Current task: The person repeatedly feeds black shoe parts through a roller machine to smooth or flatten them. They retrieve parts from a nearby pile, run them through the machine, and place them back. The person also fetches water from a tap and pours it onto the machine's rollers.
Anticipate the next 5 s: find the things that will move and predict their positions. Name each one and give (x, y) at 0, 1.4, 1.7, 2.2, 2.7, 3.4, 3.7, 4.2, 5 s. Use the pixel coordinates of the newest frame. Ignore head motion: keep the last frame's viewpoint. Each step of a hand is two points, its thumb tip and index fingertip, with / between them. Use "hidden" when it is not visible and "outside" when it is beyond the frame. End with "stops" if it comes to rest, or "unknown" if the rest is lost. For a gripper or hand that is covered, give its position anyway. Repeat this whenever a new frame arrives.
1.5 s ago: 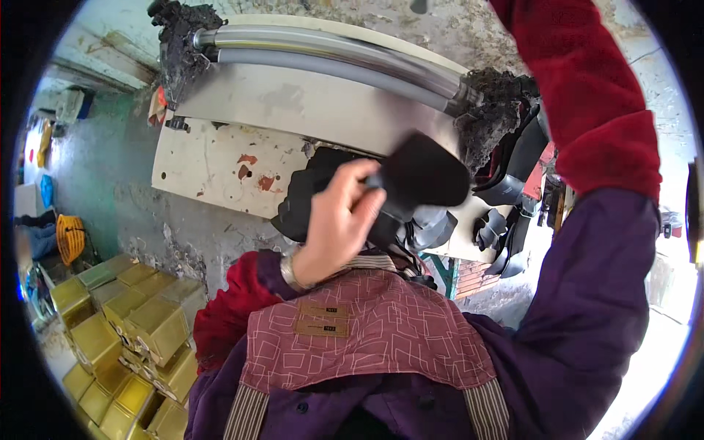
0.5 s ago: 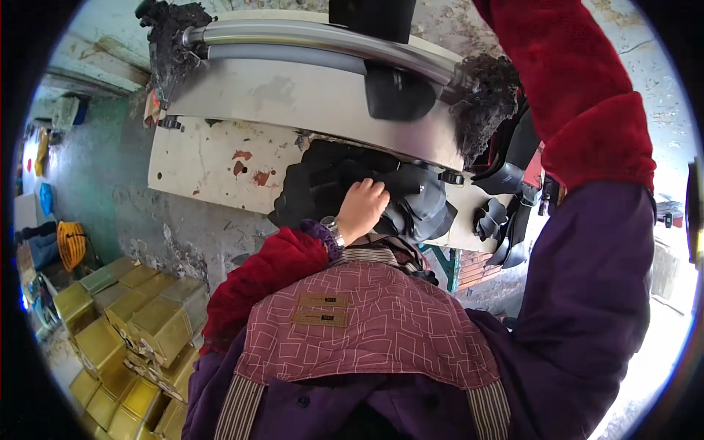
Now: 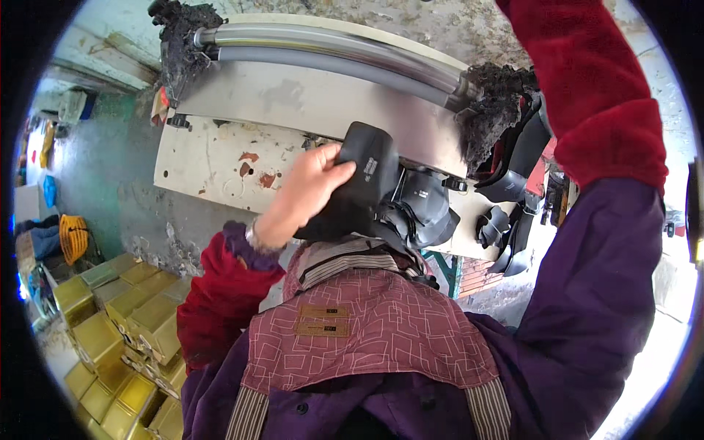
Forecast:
black shoe part: (357, 181) (637, 186) (546, 153) (532, 131) (574, 188) (530, 283) (544, 306) (555, 285) hidden
left hand: (356, 165)/(361, 162) (564, 188)/(573, 140) (552, 157)/(535, 119) (523, 91)/(520, 84) (594, 191)/(592, 170) (531, 274)/(547, 246) (536, 301)/(561, 269) (503, 327)/(527, 310) (367, 188)/(364, 158)

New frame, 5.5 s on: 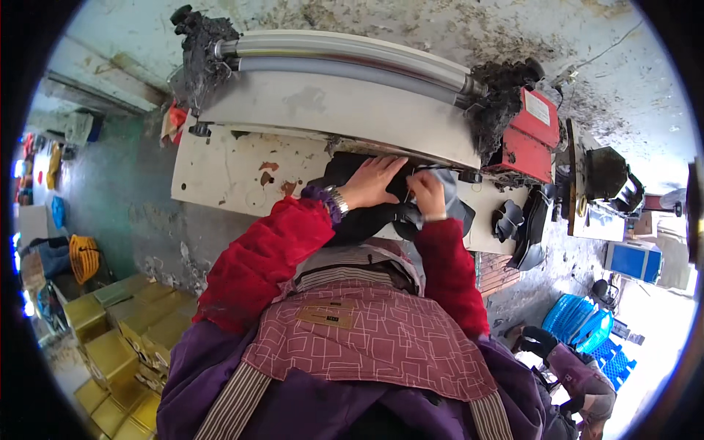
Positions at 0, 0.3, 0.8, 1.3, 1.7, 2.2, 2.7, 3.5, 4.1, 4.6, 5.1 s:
black shoe part: hidden hidden hidden hidden (390, 223) (394, 189) (367, 107) (406, 7) hidden hidden hidden
black shoe part: hidden hidden hidden hidden hidden hidden hidden (362, 206) (369, 107) (378, 81) (424, 8)
stack of black shoe parts: (374, 209) (377, 232) (381, 255) (355, 221) (348, 214) stops
left hand: (395, 198)/(404, 160) (381, 232)/(383, 212) (378, 258)/(385, 246) (308, 215)/(311, 194) (387, 216)/(396, 196) (380, 184)/(374, 168) (387, 163)/(396, 140) (405, 208)/(408, 201) (349, 97)/(338, 74) (404, 210)/(408, 198) (405, 210)/(415, 196)
right hand: (410, 179)/(411, 182) (461, 217)/(449, 210) (418, 256)/(419, 225) (411, 214)/(415, 189) (449, 246)/(464, 201) (455, 43)/(448, 9) (383, 37)/(390, 31) outside (345, 51)/(356, 48) outside outside

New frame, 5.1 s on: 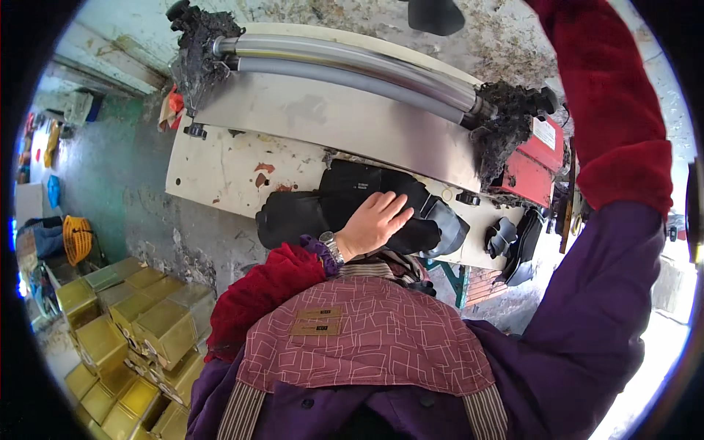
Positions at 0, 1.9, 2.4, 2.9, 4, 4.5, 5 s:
black shoe part: (391, 231) hidden (536, 146) hidden hidden hidden hidden
left hand: (399, 224)/(410, 210) (361, 178)/(351, 146) (271, 265)/(249, 249) (197, 315)/(187, 309) (42, 231)/(40, 219) (34, 205)/(36, 197) (31, 181)/(34, 175)

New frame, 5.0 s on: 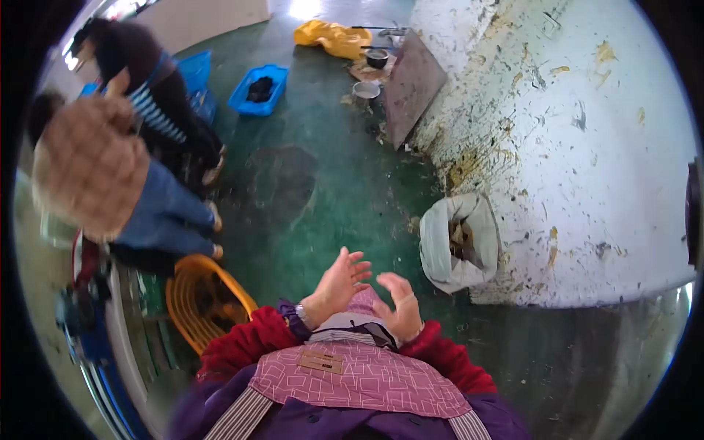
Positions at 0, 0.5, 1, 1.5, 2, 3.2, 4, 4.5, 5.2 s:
metal pot: (366, 91) (366, 91) (366, 91) (367, 91) (363, 73) (377, 41) (380, 37) stops
left hand: (346, 250)/(366, 257) (251, 128)/(257, 135) (229, 99)/(228, 99) (297, 79)/(296, 79) (284, 67)/(283, 68) (395, 30)/(396, 28) (393, 30)/(390, 29) stops
right hand: (372, 305)/(380, 277) (328, 102)/(331, 98) (349, 103)/(349, 106) (361, 109)/(360, 112) (364, 94)/(362, 96) (368, 53)/(366, 54) (371, 47)/(369, 49) (375, 44)/(373, 46) (376, 43)/(374, 45)

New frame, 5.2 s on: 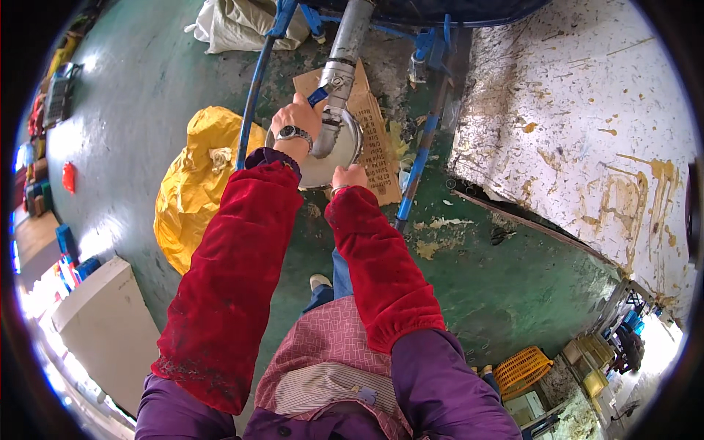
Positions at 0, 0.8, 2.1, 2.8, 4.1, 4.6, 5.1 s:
metal pot: (324, 148) (319, 154) (308, 154) (315, 147) (377, 303) (422, 339) (414, 334)
blue valve handle: (316, 97) (320, 89) (319, 67) hidden (345, 61) (345, 61) (310, 63)
left hand: (324, 101)/(300, 107) (317, 96)/(315, 86) (315, 77)/(334, 66) (151, 222)/(152, 204) (211, 259)/(212, 244) (281, 89)/(298, 57) (305, 62)/(310, 51)
right hand: (340, 169)/(344, 176) (341, 175)/(343, 182) (334, 185)/(335, 190) (337, 179)/(336, 183) (378, 332)/(377, 330) (399, 357)/(400, 355) (388, 356)/(389, 354)

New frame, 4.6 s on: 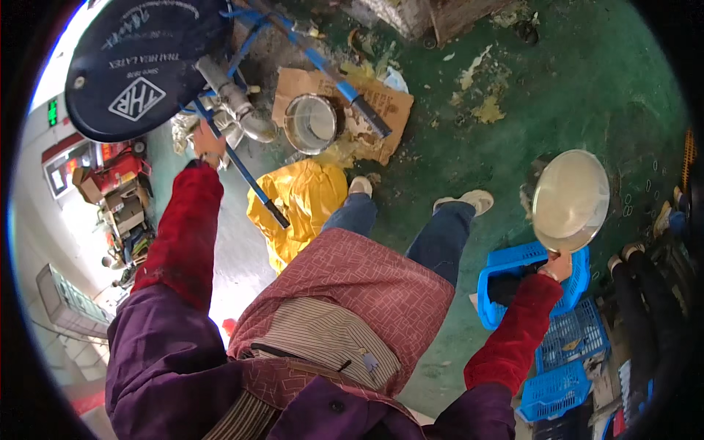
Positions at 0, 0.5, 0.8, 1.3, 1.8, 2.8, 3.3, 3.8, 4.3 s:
metal pot: (568, 201) (543, 200) (520, 181) (523, 178) (635, 191) hidden hidden hidden hidden
blue valve handle: (207, 95) (219, 114) (221, 110) (205, 125) hidden hidden hidden hidden hidden
left hand: (221, 140)/(203, 121) (225, 116)/(220, 109) (228, 113)/(221, 107) (207, 166)/(195, 141) (284, 277)/(272, 238) unknown
right hand: (560, 245)/(560, 242) (532, 253)/(536, 249) (519, 239)/(520, 236) (530, 236)/(523, 237) (638, 248)/(634, 245) unknown

